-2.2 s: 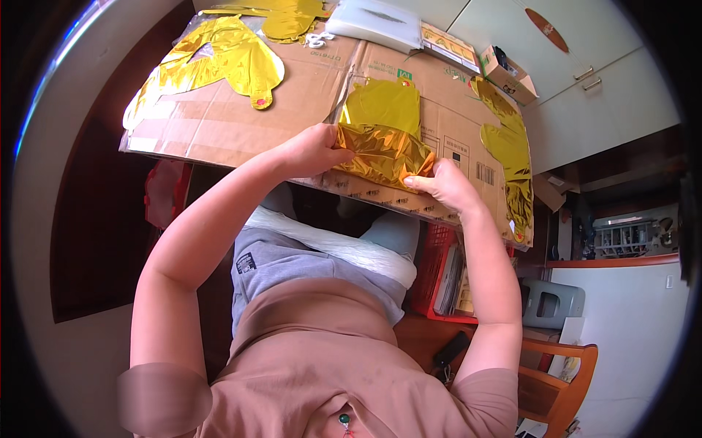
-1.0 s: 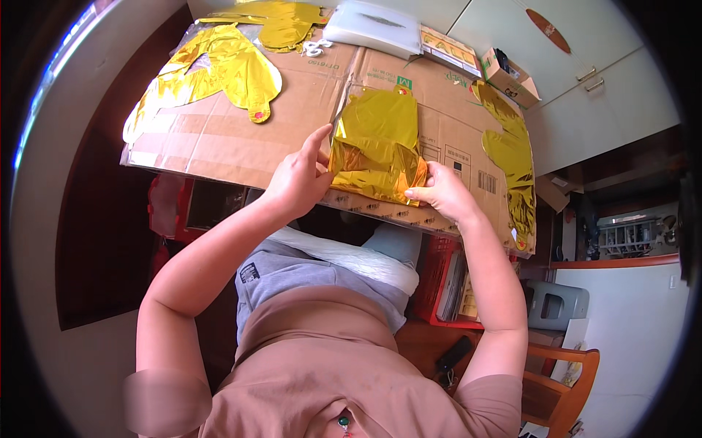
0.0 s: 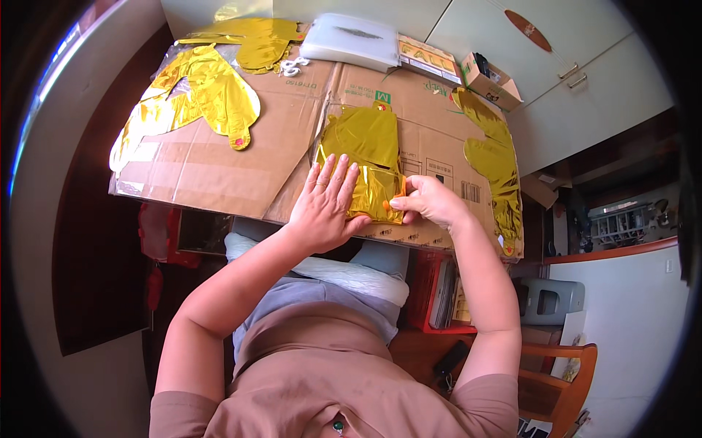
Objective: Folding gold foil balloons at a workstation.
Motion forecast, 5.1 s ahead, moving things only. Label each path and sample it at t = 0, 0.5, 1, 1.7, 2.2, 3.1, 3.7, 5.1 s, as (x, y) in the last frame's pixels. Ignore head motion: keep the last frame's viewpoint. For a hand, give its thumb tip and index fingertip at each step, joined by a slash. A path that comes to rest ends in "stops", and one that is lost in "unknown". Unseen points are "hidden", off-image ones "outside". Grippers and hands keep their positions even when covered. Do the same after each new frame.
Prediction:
right hand: (390, 201)/(392, 191) (385, 185)/(391, 184) (385, 182)/(391, 178) (379, 180)/(382, 176) (373, 186)/(386, 183) (361, 208)/(373, 165) (361, 209)/(371, 165) (384, 188)/(379, 165)

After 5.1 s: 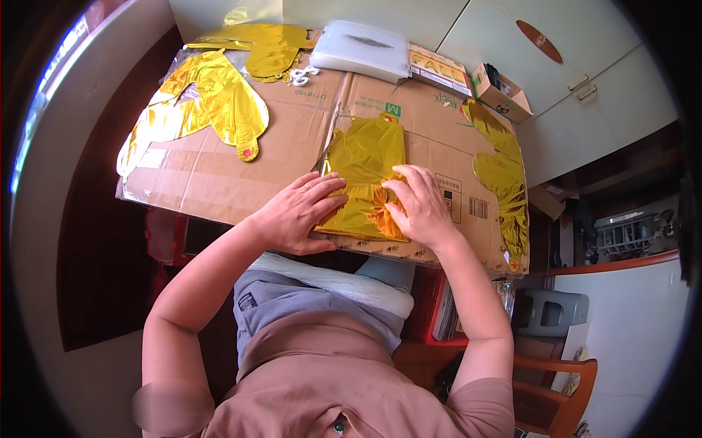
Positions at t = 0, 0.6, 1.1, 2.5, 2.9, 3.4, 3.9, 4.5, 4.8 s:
stack of gold foil balloons: (366, 178) (366, 179) (361, 210) (361, 215) (362, 215) (361, 217) (365, 196) (375, 233) (365, 218)
left hand: (332, 245)/(346, 195) (323, 253)/(345, 204) (316, 244)/(330, 236) (317, 246)/(326, 237) (319, 244)/(326, 235) (309, 252)/(327, 239) (382, 252)/(403, 236) (372, 227)/(398, 216) (300, 249)/(323, 239)
right hand: (392, 204)/(388, 180) (399, 209)/(396, 195) (406, 243)/(397, 228) (404, 253)/(396, 239) (404, 252)/(396, 238) (402, 254)/(396, 238) (406, 258)/(399, 239) (408, 260)/(403, 245) (409, 259)/(404, 244)

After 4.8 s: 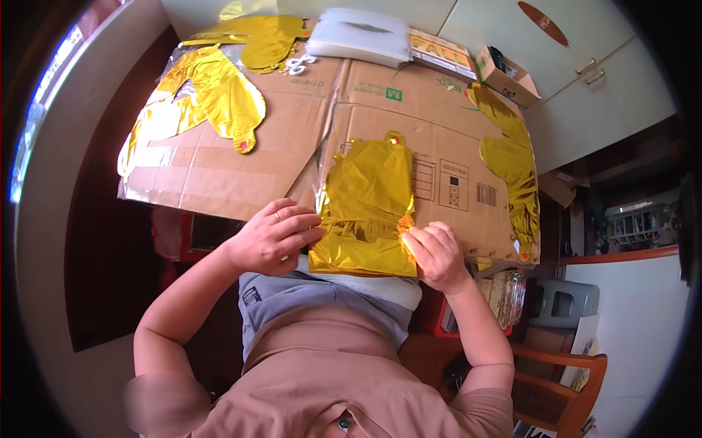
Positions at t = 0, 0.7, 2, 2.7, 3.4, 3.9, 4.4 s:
stack of gold foil balloons: (366, 208) (368, 206) (376, 196) stops
left hand: (300, 242)/(323, 231) (315, 234)/(325, 218) (323, 215)/(319, 189) (320, 229)/(321, 221) (325, 221)/(318, 222) stops
right hand: (414, 250)/(408, 234) (418, 239)/(411, 229) (411, 224)/(416, 231) (414, 243)/(412, 239) (409, 237)/(414, 233) (408, 229)/(422, 235) (411, 231)/(423, 238)

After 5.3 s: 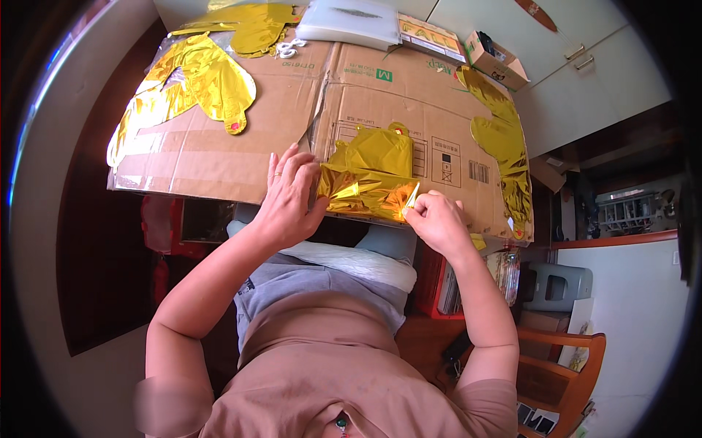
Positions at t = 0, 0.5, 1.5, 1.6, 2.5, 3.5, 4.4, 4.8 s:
stack of gold foil balloons: (370, 177) (381, 177) (365, 176) (365, 178) (368, 199) (370, 174) stops
left hand: (318, 197)/(319, 167) (379, 228)/(375, 169) (361, 224)/(349, 167) unknown
right hand: (409, 212)/(419, 218) (408, 213)/(418, 219) (360, 212)/(387, 165) unknown

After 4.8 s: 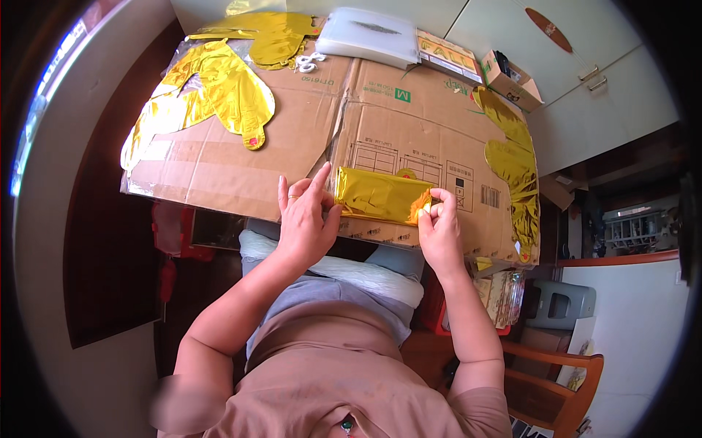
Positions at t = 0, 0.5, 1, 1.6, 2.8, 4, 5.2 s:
stack of gold foil balloons: (383, 196) (389, 199) (392, 203) (386, 211) (396, 152) (410, 179) (403, 190)
left hand: (335, 210)/(327, 164) (343, 208)/(323, 155) (343, 212)/(345, 200) (322, 233)/(320, 222) (349, 177)/(344, 151) (343, 215)/(360, 182) (354, 209)/(371, 193)
right hand: (421, 213)/(433, 193) (421, 219)/(438, 192) (425, 225)/(429, 219) (429, 237)/(424, 227) (447, 199)/(445, 190) (448, 241)/(449, 231) (413, 224)/(413, 216)

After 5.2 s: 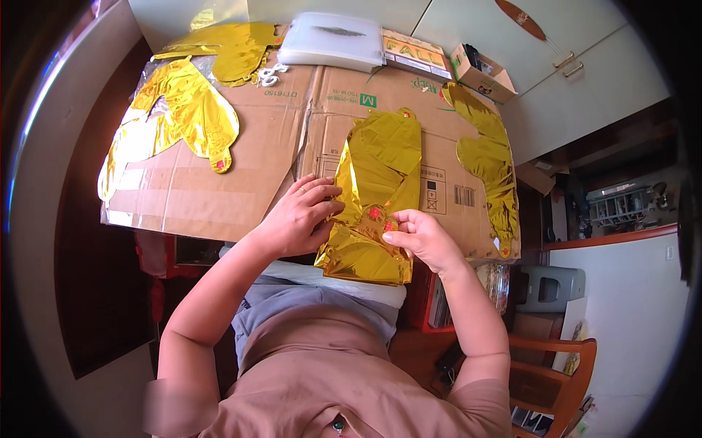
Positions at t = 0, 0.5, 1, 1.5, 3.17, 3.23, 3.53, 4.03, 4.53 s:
stack of gold foil balloons: (374, 199) (374, 220) (375, 209) (381, 173) (371, 171) (371, 172) (372, 173) (377, 167) (378, 168)
left hand: (326, 223)/(341, 206) (329, 224)/(342, 205) (327, 232)/(337, 209) (340, 165)/(342, 140) (343, 179)/(351, 138) (343, 180)/(351, 138) (344, 183)/(350, 138) (345, 186)/(348, 139) (340, 184)/(344, 138)
right hand: (386, 233)/(386, 224) (381, 314)/(375, 303) (410, 261)/(401, 264) (413, 190)/(410, 195) unknown

